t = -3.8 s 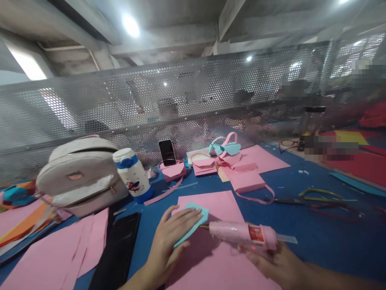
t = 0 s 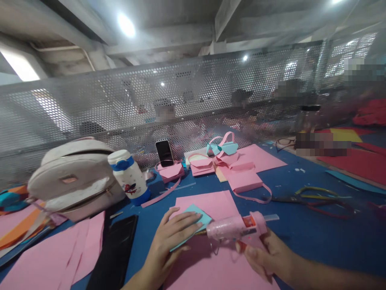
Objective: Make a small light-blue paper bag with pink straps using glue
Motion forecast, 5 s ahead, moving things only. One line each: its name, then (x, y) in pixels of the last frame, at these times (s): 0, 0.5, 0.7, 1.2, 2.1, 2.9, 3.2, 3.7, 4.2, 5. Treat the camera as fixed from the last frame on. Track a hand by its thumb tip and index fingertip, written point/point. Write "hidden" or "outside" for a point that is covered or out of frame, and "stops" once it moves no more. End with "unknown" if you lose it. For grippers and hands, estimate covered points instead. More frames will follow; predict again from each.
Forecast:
light-blue paper bag: (192, 224) (190, 223) (189, 223) (191, 223) (187, 217) (179, 223) (177, 226) (178, 226) (178, 227) (197, 271)
pink hot glue gun: (242, 229) (242, 231) (241, 229) (240, 227) (239, 224) (238, 216) (264, 206) (307, 211) (318, 221) (313, 227)
left hand: (191, 249)/(203, 226) (187, 238)/(200, 221) (186, 238)/(200, 221) (191, 247)/(202, 226) (181, 227)/(188, 228) (171, 213)/(174, 211) (171, 212)/(173, 217) (173, 215)/(175, 220) (173, 217)/(173, 227) (190, 248)/(187, 271)
right hand: (243, 246)/(239, 246) (244, 250)/(238, 245) (243, 246)/(238, 244) (242, 244)/(236, 240) (240, 241)/(236, 243) (234, 228)/(232, 235) (268, 218)/(263, 214) (311, 224)/(303, 214) (324, 250)/(319, 243) (193, 235)/(195, 235)

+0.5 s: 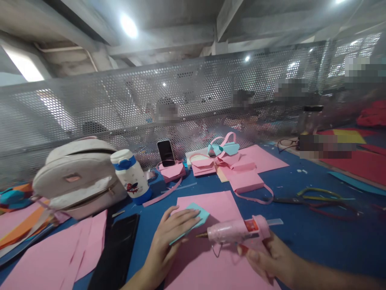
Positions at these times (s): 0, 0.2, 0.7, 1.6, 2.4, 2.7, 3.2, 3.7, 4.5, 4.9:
light-blue paper bag: (191, 222) (191, 222) (192, 223) (189, 216) (180, 223) (179, 225) (180, 226) (179, 226) (198, 270) (197, 272)
pink hot glue gun: (243, 231) (243, 230) (242, 228) (240, 224) (239, 216) (266, 207) (309, 212) (321, 222) (316, 226) (316, 226)
left hand: (188, 238)/(202, 220) (188, 238)/(201, 220) (192, 246)/(204, 226) (183, 226)/(189, 228) (172, 212)/(175, 210) (172, 211)/(175, 217) (175, 215)/(177, 219) (174, 217)/(175, 226) (192, 247)/(189, 270) (190, 253)/(188, 282)
right hand: (246, 250)/(240, 245) (244, 246)/(240, 245) (243, 244)/(237, 240) (242, 241)/(237, 243) (235, 228)/(234, 235) (270, 219)/(265, 214) (313, 225)/(304, 216) (326, 251)/(321, 244) (194, 234)/(197, 235) (199, 237)/(200, 238)

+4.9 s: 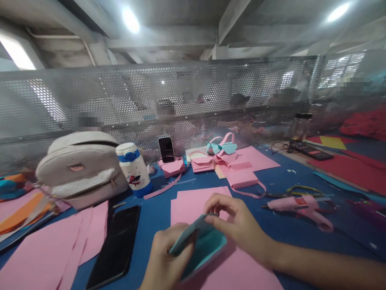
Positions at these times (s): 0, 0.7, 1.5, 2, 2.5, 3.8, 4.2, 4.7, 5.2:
light-blue paper bag: (202, 246) (202, 246) (203, 246) (204, 247) (203, 246) (204, 250) stops
left hand: (195, 233)/(193, 256) (195, 233)/(198, 254) (197, 237)/(199, 256) (199, 237)/(204, 253) (199, 237)/(203, 255) (201, 239)/(208, 254) (204, 239)/(207, 259) (207, 243)/(211, 258) (204, 238)/(205, 258)
right hand: (204, 217)/(205, 218) (206, 219)/(208, 222) (203, 224)/(207, 226) (204, 224)/(209, 227) (203, 222)/(209, 227) (202, 233)/(207, 234) (203, 236)/(206, 237) unknown

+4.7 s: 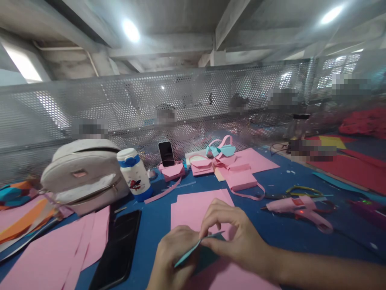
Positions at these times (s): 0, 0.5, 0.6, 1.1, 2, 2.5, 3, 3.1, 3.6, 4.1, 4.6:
light-blue paper bag: (203, 255) (202, 252) (202, 251) (200, 249) (199, 246) (200, 246) (199, 246) (200, 246) stops
left hand: (204, 245)/(209, 260) (201, 240)/(203, 260) (201, 239)/(200, 261) (198, 238)/(203, 252) (196, 234)/(197, 253) (196, 234)/(196, 255) (196, 237)/(194, 260) (196, 237)/(191, 262) (195, 237)/(195, 257) (199, 240)/(201, 258) (200, 239)/(193, 267)

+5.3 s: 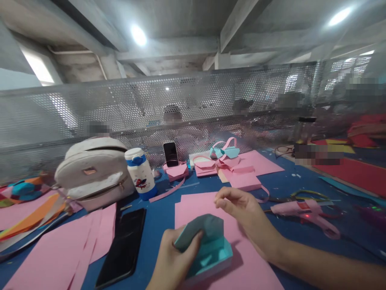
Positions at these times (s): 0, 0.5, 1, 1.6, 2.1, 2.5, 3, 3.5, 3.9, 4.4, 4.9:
light-blue paper bag: (207, 246) (207, 251) (200, 262) (194, 263) (192, 267) (194, 265) (192, 260) (192, 262) (191, 264) stops
left hand: (202, 230)/(185, 253) (204, 230)/(191, 252) (203, 227)/(204, 233) (200, 227)/(202, 236) (201, 233)/(204, 240) (201, 233)/(203, 240) (200, 229)/(202, 239) (201, 228)/(202, 237) (201, 231)/(202, 240) (202, 233)/(202, 243) (203, 233)/(203, 244)
right hand: (215, 201)/(216, 206) (207, 213)/(207, 210) (205, 225)/(206, 222) (208, 230)/(205, 227) (208, 235)/(204, 231) (208, 235)/(204, 230) (205, 230)/(204, 228) (206, 229)/(204, 228) (206, 232)/(204, 232) (208, 236)/(205, 234) (208, 237)/(205, 237)

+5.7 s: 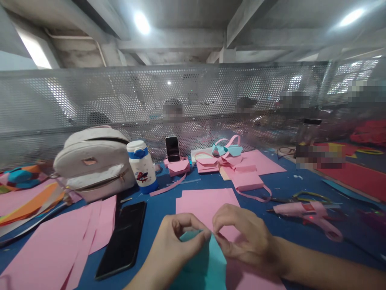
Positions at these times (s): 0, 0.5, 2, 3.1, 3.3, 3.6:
light-blue paper bag: (201, 263) (201, 250) (212, 252) (214, 261) stops
left hand: (209, 229)/(208, 239) (206, 221)/(210, 222) (208, 229)/(207, 217) (206, 236)/(215, 217) (203, 237)/(215, 224) (206, 245)/(217, 229)
right hand: (218, 235)/(216, 236) (214, 226)/(215, 225) (240, 235)/(248, 252) (216, 227)/(212, 223) (218, 230)/(216, 227) (218, 231)/(216, 231)

